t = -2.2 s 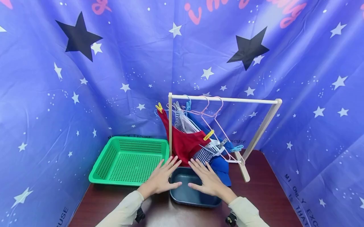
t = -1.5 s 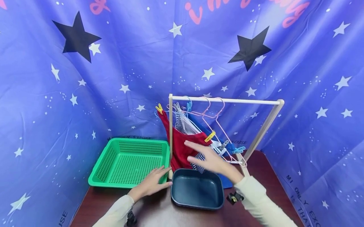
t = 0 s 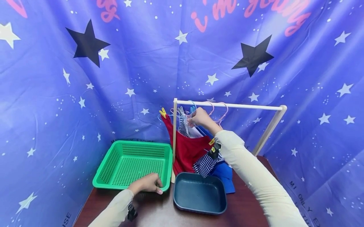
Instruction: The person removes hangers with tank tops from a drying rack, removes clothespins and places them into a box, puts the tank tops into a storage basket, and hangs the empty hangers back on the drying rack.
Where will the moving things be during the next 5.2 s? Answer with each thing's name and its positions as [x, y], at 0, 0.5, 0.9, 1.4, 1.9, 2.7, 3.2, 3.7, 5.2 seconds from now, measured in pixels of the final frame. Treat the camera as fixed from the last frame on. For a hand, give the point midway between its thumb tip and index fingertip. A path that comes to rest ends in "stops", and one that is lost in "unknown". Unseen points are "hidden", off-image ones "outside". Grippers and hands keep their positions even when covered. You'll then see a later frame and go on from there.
light blue wire hanger: [189, 120] [190, 118] [196, 119] [205, 119] [213, 130] [219, 143] [207, 148] [201, 149] [199, 149]
red tank top: [188, 149] [189, 148] [193, 149] [196, 150] [199, 155] [199, 164] [197, 168] [194, 168] [193, 168]
yellow clothespin: [163, 113] [163, 112] [169, 111] [173, 110] [181, 115] [180, 133] [169, 143] [165, 148] [163, 150]
yellow clothespin: [213, 141] [214, 141] [220, 143] [227, 147] [236, 157] [242, 166] [233, 169] [226, 167] [224, 165]
left hand: [167, 193] [167, 193] [167, 194] [164, 193] [164, 191] [164, 191] [163, 191] [165, 193] [166, 146]
right hand: [192, 121] [194, 118] [200, 120] [208, 120] [218, 130] [225, 142] [211, 148] [205, 150] [204, 149]

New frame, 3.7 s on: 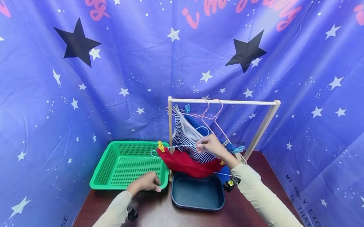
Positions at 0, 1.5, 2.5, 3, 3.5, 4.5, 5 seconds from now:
yellow clothespin: [161, 147] [159, 148] [157, 149] [157, 149] [156, 148] [160, 147] [177, 156]
left hand: [163, 191] [162, 144] [162, 146] [162, 144] [161, 142] [165, 143] [184, 158]

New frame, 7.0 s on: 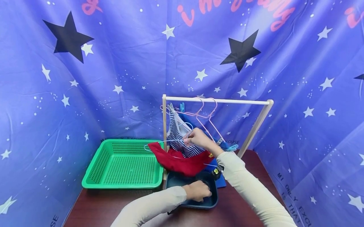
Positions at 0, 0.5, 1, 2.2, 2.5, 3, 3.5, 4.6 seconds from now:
light blue wire hanger: [183, 140] [183, 140] [183, 142] [178, 146] [176, 147] stops
red tank top: [182, 164] [182, 164] [182, 165] [178, 163] [171, 160] stops
yellow clothespin: [211, 155] [210, 156] [211, 159] [205, 167] [204, 169] [203, 172] [200, 175] [198, 173]
left hand: [210, 200] [210, 201] [210, 200] [207, 189] [208, 173] [211, 174] [208, 178] [206, 172]
right hand: [189, 142] [188, 142] [187, 144] [182, 146] [181, 148] [179, 149] stops

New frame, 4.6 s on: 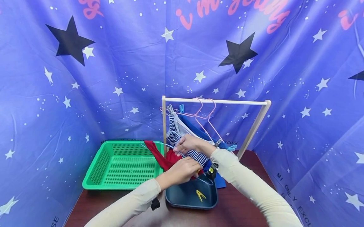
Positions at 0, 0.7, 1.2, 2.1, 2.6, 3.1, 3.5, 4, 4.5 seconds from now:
light blue wire hanger: [175, 149] [174, 148] [174, 148] [174, 149] [176, 147] [178, 144] [179, 143] [181, 142] [183, 137]
red tank top: [169, 161] [169, 160] [169, 160] [169, 160] [172, 159] [178, 162] [180, 164] [181, 164] [182, 162]
yellow clothespin: [197, 173] [197, 168] [197, 170] [195, 171] [192, 176] [190, 182] hidden hidden hidden
left hand: [205, 172] [204, 170] [204, 169] [203, 168] [200, 176] [198, 184] [197, 189] [193, 192] [191, 194]
right hand: [179, 151] [178, 151] [178, 151] [179, 152] [180, 149] [183, 147] [184, 147] [186, 144] [189, 139]

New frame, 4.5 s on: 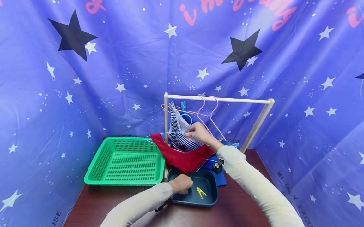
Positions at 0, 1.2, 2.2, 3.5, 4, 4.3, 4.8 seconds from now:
left hand: [191, 191] [195, 191] [202, 190] [161, 132] [156, 137] stops

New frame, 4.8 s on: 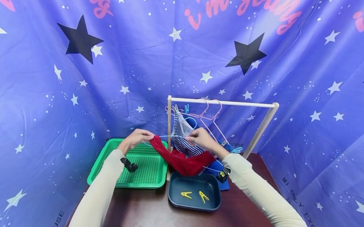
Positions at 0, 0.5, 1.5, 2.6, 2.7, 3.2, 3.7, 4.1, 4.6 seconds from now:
light blue wire hanger: [186, 137] [187, 137] [191, 134] [180, 132] [178, 132] [176, 132] [175, 130] [174, 127] [173, 121]
red tank top: [185, 163] [183, 161] [181, 159] [186, 162] [186, 162] [187, 165] [188, 167] [189, 168] [189, 171]
left hand: [159, 137] [155, 138] [147, 145] [184, 148] [188, 149] [196, 153] [199, 158] [199, 159] [199, 163]
right hand: [192, 141] [192, 140] [196, 136] [185, 135] [184, 134] [181, 134] [180, 132] [179, 129] [178, 123]

